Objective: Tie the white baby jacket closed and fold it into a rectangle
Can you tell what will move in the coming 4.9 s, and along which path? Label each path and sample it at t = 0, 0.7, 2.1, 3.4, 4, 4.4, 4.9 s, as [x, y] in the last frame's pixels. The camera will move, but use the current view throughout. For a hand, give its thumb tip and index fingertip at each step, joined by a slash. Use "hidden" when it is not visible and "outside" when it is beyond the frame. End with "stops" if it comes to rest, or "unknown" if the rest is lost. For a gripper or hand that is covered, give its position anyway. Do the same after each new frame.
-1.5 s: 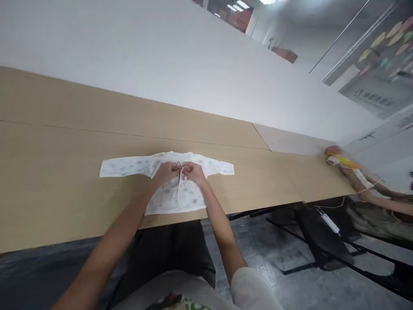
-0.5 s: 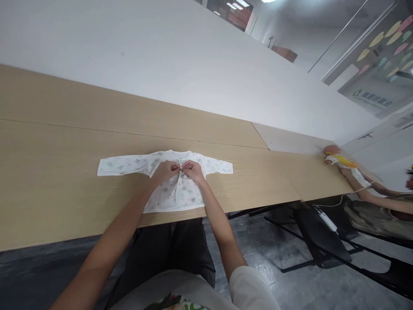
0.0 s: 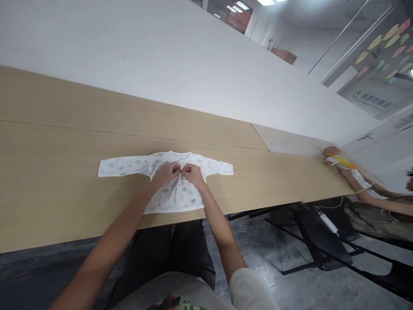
left hand: [179, 170]/[179, 171] [178, 171]/[180, 171] [181, 184]/[181, 184] [177, 183]/[179, 178] [177, 184]/[181, 178] [177, 183]/[179, 180] [183, 173]/[176, 179]
right hand: [182, 172]/[183, 173] [183, 170]/[181, 174] [184, 183]/[182, 179] [184, 184]/[183, 180] [181, 184]/[180, 184] [179, 186]/[177, 183] [176, 205]/[174, 200]

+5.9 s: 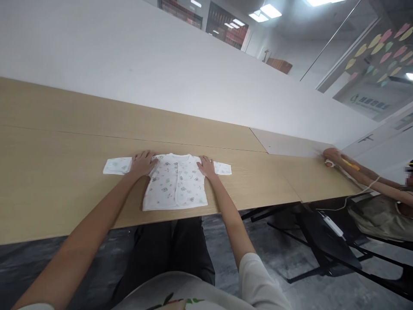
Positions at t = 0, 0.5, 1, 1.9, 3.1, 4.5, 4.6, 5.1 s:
white patterned baby jacket: [176, 181] [174, 178] [181, 123] [176, 175] stops
left hand: [157, 159]/[156, 155] [157, 154]/[154, 154] [152, 110]/[141, 109] [119, 189]/[126, 182] [111, 190]/[101, 184] [111, 191]/[98, 184] [111, 191]/[100, 185] [133, 174]/[127, 165]
right hand: [198, 163]/[198, 158] [199, 157]/[200, 156] [210, 118]/[215, 122] [222, 188]/[215, 183] [212, 170]/[209, 165] [174, 192]/[175, 187] [181, 193]/[180, 189] [182, 181]/[180, 179]

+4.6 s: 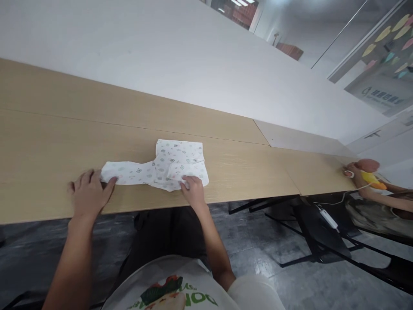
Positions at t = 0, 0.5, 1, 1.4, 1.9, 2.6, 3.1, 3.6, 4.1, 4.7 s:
left hand: [113, 177]/[103, 171] [135, 162]/[128, 152] [164, 180]/[164, 169] [157, 183]/[161, 174] [158, 184]/[163, 178] [148, 185]/[156, 178] [151, 186]/[160, 180] [152, 185]/[159, 179] [157, 184]/[160, 182] [157, 153]/[160, 154]
right hand: [182, 182]/[181, 178] [183, 170]/[181, 168] unknown

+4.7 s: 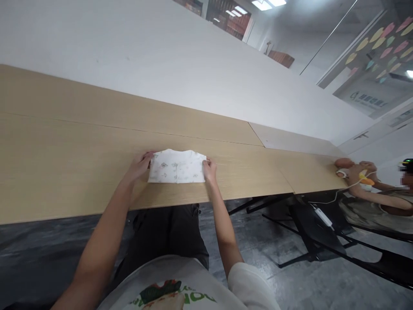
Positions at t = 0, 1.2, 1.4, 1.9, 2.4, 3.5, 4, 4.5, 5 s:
left hand: [155, 154]/[157, 156] [160, 160]/[153, 151] [161, 155]/[153, 145] [160, 161]/[151, 146] [152, 157]/[152, 153] stops

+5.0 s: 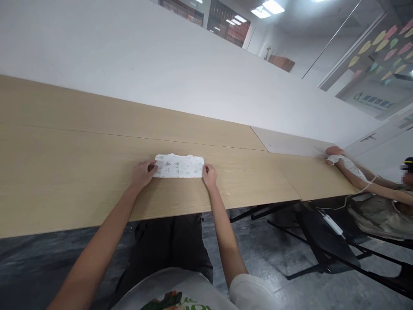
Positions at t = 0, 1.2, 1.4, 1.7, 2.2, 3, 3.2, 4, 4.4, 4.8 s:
white patterned baby jacket: [179, 166] [180, 153] [180, 155] [179, 192] [175, 193] [177, 180] stops
left hand: [157, 166]/[156, 163] [155, 140]/[155, 141] [147, 132]/[145, 133] [158, 146]/[153, 145] [145, 169]/[135, 168] [133, 156]/[126, 155] [157, 154]/[157, 153] [179, 163]/[178, 163] stops
right hand: [205, 167]/[201, 167] [207, 148]/[210, 151] [218, 146]/[224, 151] [212, 156]/[218, 159] [210, 174]/[218, 172] [225, 158]/[228, 158] [212, 155]/[212, 151] [182, 162]/[179, 161] stops

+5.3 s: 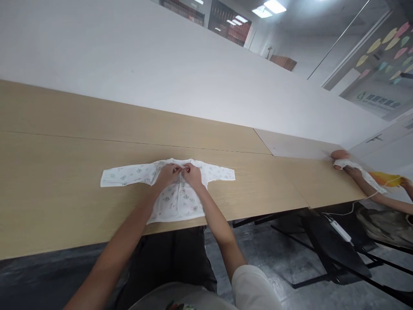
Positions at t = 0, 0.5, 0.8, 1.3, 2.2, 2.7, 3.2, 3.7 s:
left hand: [181, 170]/[182, 172] [179, 178]/[178, 180] [182, 180]/[178, 183] [180, 180]/[179, 182] [181, 180]/[180, 182] [181, 179]/[181, 179] [181, 180]/[180, 182] [180, 191]/[178, 194]
right hand: [186, 169]/[183, 166] [183, 180]/[181, 181] [184, 179]/[182, 179] [186, 178]/[183, 180] [186, 177]/[184, 179] [186, 178]/[181, 175] [187, 178]/[183, 174] [183, 192]/[181, 194]

